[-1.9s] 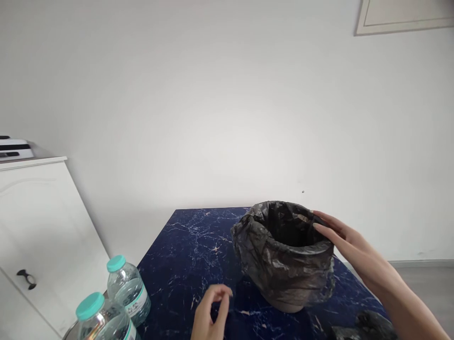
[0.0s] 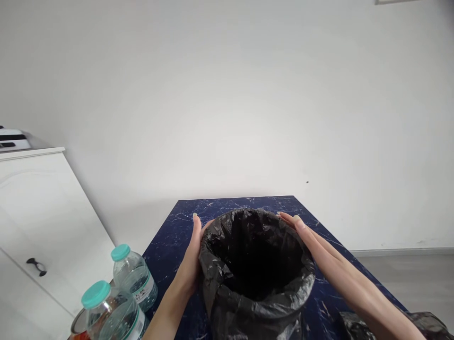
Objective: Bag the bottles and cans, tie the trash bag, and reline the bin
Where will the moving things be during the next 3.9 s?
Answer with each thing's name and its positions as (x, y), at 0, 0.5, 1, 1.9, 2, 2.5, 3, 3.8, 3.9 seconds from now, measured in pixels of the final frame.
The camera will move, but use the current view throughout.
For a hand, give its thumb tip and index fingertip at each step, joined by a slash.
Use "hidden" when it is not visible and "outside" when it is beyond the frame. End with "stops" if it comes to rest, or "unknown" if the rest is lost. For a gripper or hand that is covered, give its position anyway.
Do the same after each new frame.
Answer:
small mauve trash bin: (255, 285) (257, 287) (259, 295) stops
translucent black trash bag: (255, 276) (257, 277) (257, 287) stops
clear water bottle with teal cap: (135, 280) (135, 280) (135, 280) (148, 258) (150, 222) (228, 224) (266, 249) (245, 256) (243, 258)
left hand: (197, 214)/(214, 216) (195, 214)/(227, 214) (164, 236)/(156, 227) (142, 238)/(146, 228) (144, 224)/(142, 209) (192, 232)/(179, 210) (269, 218)/(268, 198) (253, 227)/(251, 222) (248, 230)/(248, 227)
right hand: (296, 219)/(282, 213) (295, 219)/(278, 211) (289, 230)/(278, 215) (287, 228)/(277, 215) (287, 229)/(277, 214) (288, 231)/(275, 214) (296, 226)/(274, 212) stops

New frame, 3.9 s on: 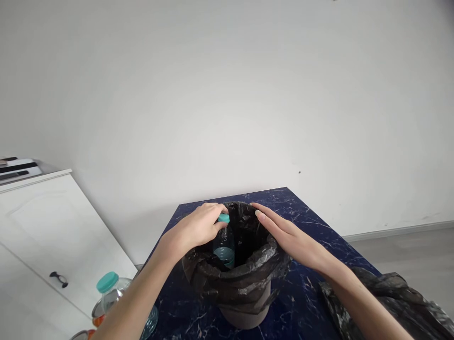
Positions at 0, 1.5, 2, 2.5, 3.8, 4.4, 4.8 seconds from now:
translucent black trash bag: (237, 264) (237, 264) (237, 264) (237, 264) (237, 264) (237, 264) (226, 269)
clear water bottle with teal cap: (223, 245) (234, 240) stops
clear water bottle with teal cap: (121, 301) (136, 309) hidden hidden (249, 239) (244, 249) (241, 248)
left hand: (227, 222)/(229, 220) (132, 287)/(133, 262) unknown
right hand: (258, 212)/(250, 202) (247, 227)/(245, 211) (247, 228)/(245, 211) (254, 221)/(249, 204) (264, 223)/(253, 207) (261, 223)/(255, 214) (256, 221)/(253, 215)

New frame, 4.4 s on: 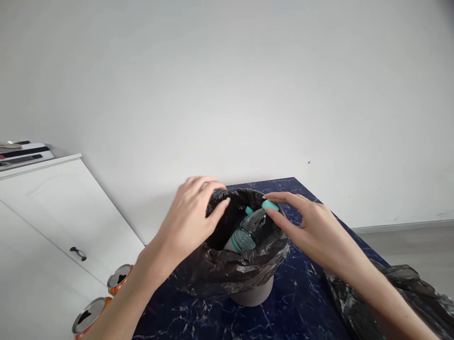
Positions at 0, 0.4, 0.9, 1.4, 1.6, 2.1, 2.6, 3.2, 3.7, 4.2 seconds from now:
translucent black trash bag: (234, 253) (229, 250) (212, 250) (216, 255) (220, 255) (236, 257) (232, 257) (240, 253) (229, 256) (229, 256)
orange soda can: (121, 280) (121, 280) (121, 280) (121, 280) (121, 280) (121, 280) (121, 280) (121, 280) (121, 280) (121, 251)
left hand: (229, 200)/(224, 190) (194, 221)/(181, 209) (165, 216)/(162, 206) (166, 233)/(160, 228) (169, 236)/(164, 231) (186, 249)/(182, 244) (204, 244)/(192, 207) (238, 281)/(190, 222) (144, 269)/(132, 252) (134, 255)/(125, 238)
right hand: (268, 207)/(262, 199) (265, 204)/(260, 199) (261, 204)/(256, 201) (266, 204)/(262, 202) (268, 199)/(268, 193) (267, 200)/(266, 191) (259, 213)/(252, 211) (258, 219)/(250, 216) stops

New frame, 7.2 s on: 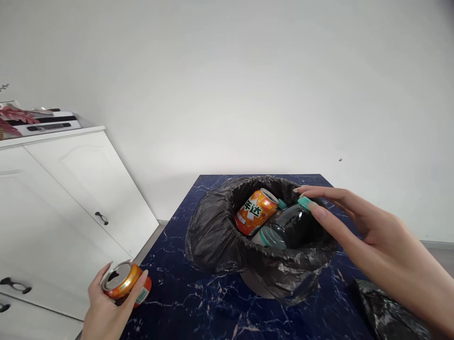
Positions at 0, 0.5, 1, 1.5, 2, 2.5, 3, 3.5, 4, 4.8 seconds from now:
translucent black trash bag: (261, 246) (261, 246) (261, 246) (261, 246) (261, 246) (246, 240) (249, 238) (266, 230) (272, 232) (269, 227)
orange soda can: (128, 283) (141, 185) (270, 197) (268, 210) (271, 212) stops
left hand: (143, 266)/(109, 265) (172, 184)/(121, 145) (304, 206)/(275, 167) (294, 218)/(283, 182) (294, 212)/(280, 185) (186, 202)/(192, 202) (219, 193)/(203, 184) (212, 166)/(193, 160) (210, 158)/(200, 161) (207, 157)/(210, 154)

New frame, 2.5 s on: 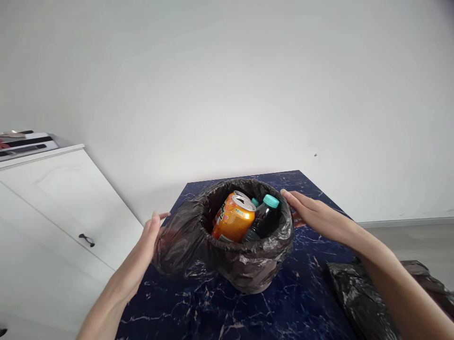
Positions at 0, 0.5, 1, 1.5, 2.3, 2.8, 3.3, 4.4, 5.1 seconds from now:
translucent black trash bag: (234, 244) (236, 242) (248, 231) (255, 232) (252, 228) (252, 226) hidden (259, 226) (262, 219)
left hand: (160, 215)/(171, 214) (187, 203)/(178, 196) (177, 180)/(160, 176) (179, 172)/(174, 174) (177, 170)/(182, 167) (165, 169)/(169, 166) unknown
right hand: (280, 191)/(273, 201) (279, 189)/(277, 182) (303, 173)/(322, 173) (305, 166)/(308, 170) (296, 170)/(289, 163) (322, 162)/(321, 161) unknown

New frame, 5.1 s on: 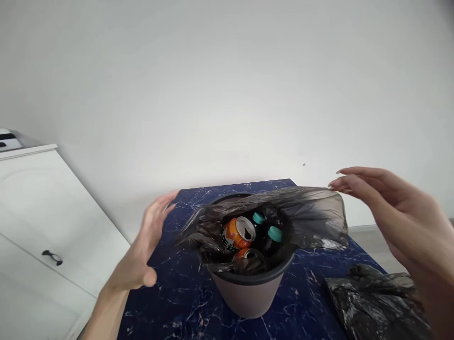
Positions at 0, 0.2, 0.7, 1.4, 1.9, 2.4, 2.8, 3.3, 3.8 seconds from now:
translucent black trash bag: (259, 232) (259, 234) (254, 233) (238, 222) (228, 228) (231, 201) hidden hidden hidden
clear water bottle with teal cap: (270, 246) (270, 246) hidden hidden (259, 243) (253, 262) hidden hidden hidden
orange soda can: (236, 234) (236, 234) (236, 234) (228, 232) (217, 234) hidden hidden hidden hidden
orange soda can: (247, 261) (247, 261) (247, 261) (239, 265) (221, 259) (196, 252) hidden hidden hidden
left hand: (150, 282)/(172, 196) (184, 267)/(193, 207) (200, 214)/(193, 230) (167, 177)/(173, 193) (181, 193)/(185, 210) (136, 126)/(163, 153) unknown
right hand: (338, 183)/(334, 179) (320, 207)/(307, 197) (317, 240)/(316, 241) (295, 137)/(281, 164) (244, 127)/(234, 159) outside/(302, 20) unknown

